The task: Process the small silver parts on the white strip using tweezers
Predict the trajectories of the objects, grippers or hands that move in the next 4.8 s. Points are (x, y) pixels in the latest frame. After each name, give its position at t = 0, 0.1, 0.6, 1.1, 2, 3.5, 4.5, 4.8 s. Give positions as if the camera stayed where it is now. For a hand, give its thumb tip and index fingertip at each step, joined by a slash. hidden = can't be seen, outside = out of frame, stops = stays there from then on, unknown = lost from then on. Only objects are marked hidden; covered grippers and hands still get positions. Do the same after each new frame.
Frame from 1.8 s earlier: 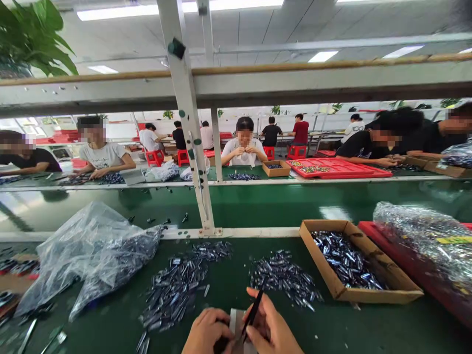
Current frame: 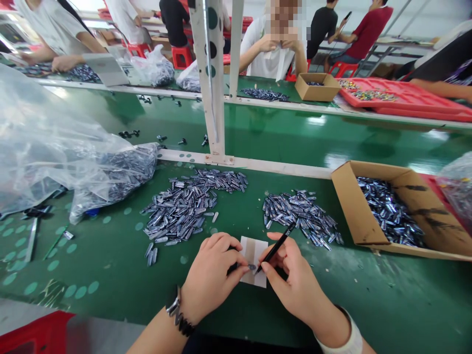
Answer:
black tweezers: (274, 248) (274, 247) (272, 247) (273, 245) (277, 241) (277, 245) (300, 237) (274, 254)
small silver part: hidden hidden hidden hidden hidden hidden (217, 219) (243, 254)
left hand: (243, 266)/(247, 269) (243, 266)/(246, 269) (243, 265)/(245, 268) (242, 265)/(246, 269) (243, 266)/(247, 269) (244, 266)/(249, 273) (209, 220)/(212, 228) (233, 255)/(237, 262)
right hand: (264, 262)/(267, 238) (265, 262)/(267, 238) (265, 260)/(266, 235) (265, 259)/(265, 237) (265, 255)/(269, 235) (266, 257)/(270, 236) (296, 240)/(300, 225) (265, 263)/(268, 244)

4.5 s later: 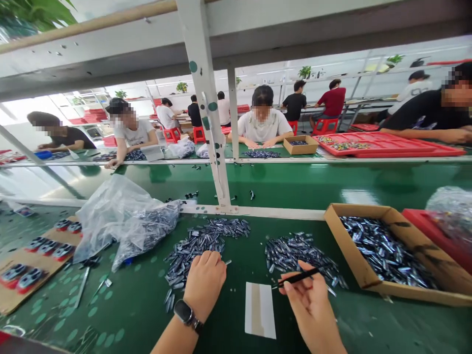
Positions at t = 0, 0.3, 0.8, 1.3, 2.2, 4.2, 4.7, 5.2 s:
black tweezers: (297, 277) (277, 296) (279, 292) (279, 292) (281, 289) (287, 287) hidden hidden
small silver part: (227, 263) (251, 299) (262, 316) (262, 316) (263, 316) hidden hidden (264, 290)
left hand: (220, 264)/(223, 272) (241, 300)/(246, 308) (251, 315)/(259, 318) (250, 316)/(256, 324) (251, 316)/(258, 325) (245, 225)/(247, 223) unknown
right hand: (291, 278)/(297, 265) (269, 305)/(270, 286) (273, 310)/(271, 296) (272, 307)/(272, 296) (272, 301)/(273, 290) unknown

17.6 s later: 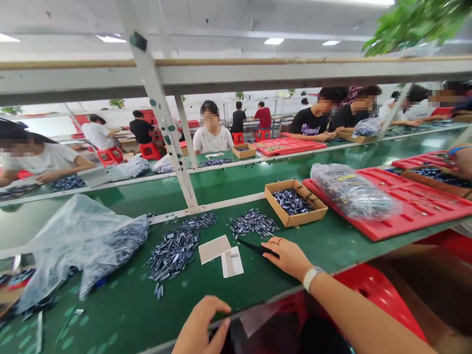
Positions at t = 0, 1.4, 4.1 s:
white sheet with wide beige adhesive area: (214, 249) (214, 249) (131, 282)
left hand: (229, 323)/(227, 319) (233, 235)/(235, 235) (137, 273)/(142, 271)
right hand: (263, 253)/(262, 246) (268, 251)/(264, 256) (258, 251)/(257, 247)

